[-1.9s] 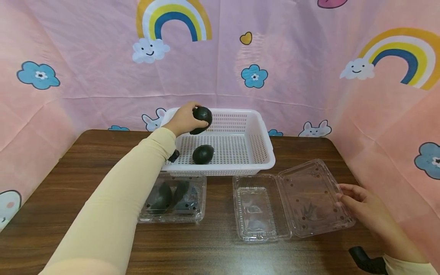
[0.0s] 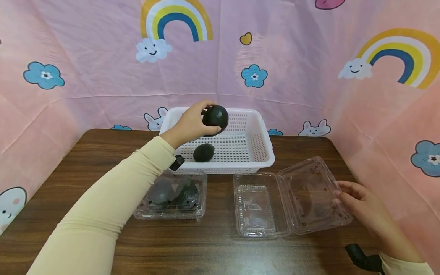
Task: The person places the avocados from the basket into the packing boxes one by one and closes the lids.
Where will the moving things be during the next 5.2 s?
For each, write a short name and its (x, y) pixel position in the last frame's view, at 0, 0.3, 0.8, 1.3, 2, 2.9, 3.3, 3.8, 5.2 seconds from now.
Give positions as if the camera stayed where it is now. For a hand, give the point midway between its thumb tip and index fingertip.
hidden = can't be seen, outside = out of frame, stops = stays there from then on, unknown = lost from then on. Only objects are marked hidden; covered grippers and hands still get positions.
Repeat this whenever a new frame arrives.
dark green avocado: (214, 119) (217, 122) (222, 128) (230, 137) (243, 154) (259, 174) (261, 180) (263, 186) (261, 190)
left hand: (212, 117) (215, 120) (219, 126) (228, 135) (241, 153) (256, 174) (258, 181) (259, 188) (256, 192)

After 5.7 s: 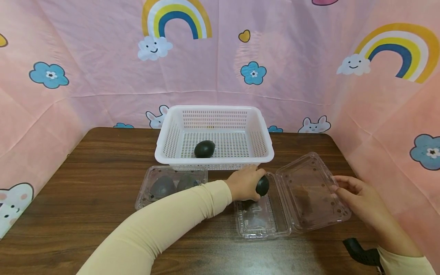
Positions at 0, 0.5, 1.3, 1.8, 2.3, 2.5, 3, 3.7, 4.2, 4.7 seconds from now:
dark green avocado: (260, 186) (258, 188) (257, 190) (257, 190) (257, 191) (257, 190) (256, 191) (251, 191) stops
left hand: (256, 187) (254, 188) (253, 190) (253, 191) (251, 189) (252, 189) (253, 187) (258, 180) (254, 174) (250, 167)

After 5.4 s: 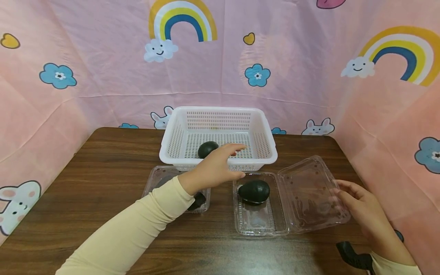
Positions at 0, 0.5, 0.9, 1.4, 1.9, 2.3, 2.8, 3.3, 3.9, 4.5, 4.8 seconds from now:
left hand: (238, 159) (224, 152) (213, 146) (202, 140) (197, 131) (195, 127) (197, 121) (196, 118) stops

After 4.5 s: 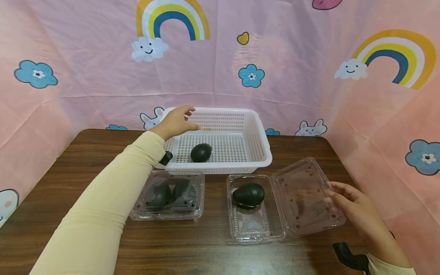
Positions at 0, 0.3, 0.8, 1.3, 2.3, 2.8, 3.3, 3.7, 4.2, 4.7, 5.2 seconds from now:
left hand: (191, 118) (192, 118) (191, 118) (194, 121) (197, 134) (198, 141) (199, 143) (199, 147) stops

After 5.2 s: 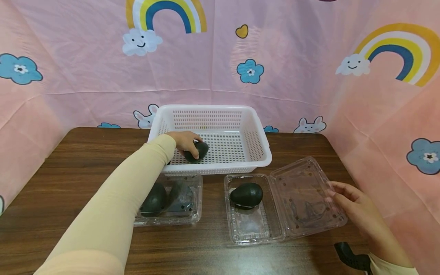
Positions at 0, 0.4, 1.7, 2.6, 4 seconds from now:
dark green avocado: (197, 151) (196, 148) (207, 129) (211, 131) (221, 150)
left hand: (194, 148) (194, 146) (202, 128) (206, 130) (216, 150)

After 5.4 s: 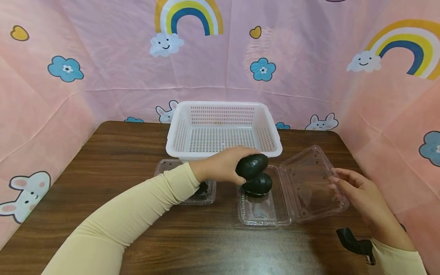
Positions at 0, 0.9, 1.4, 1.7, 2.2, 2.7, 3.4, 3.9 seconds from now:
dark green avocado: (252, 167) (256, 185) (258, 192) (260, 196) (261, 200) (261, 201) (261, 204) (261, 206)
left hand: (246, 168) (250, 185) (251, 192) (253, 196) (254, 200) (254, 201) stops

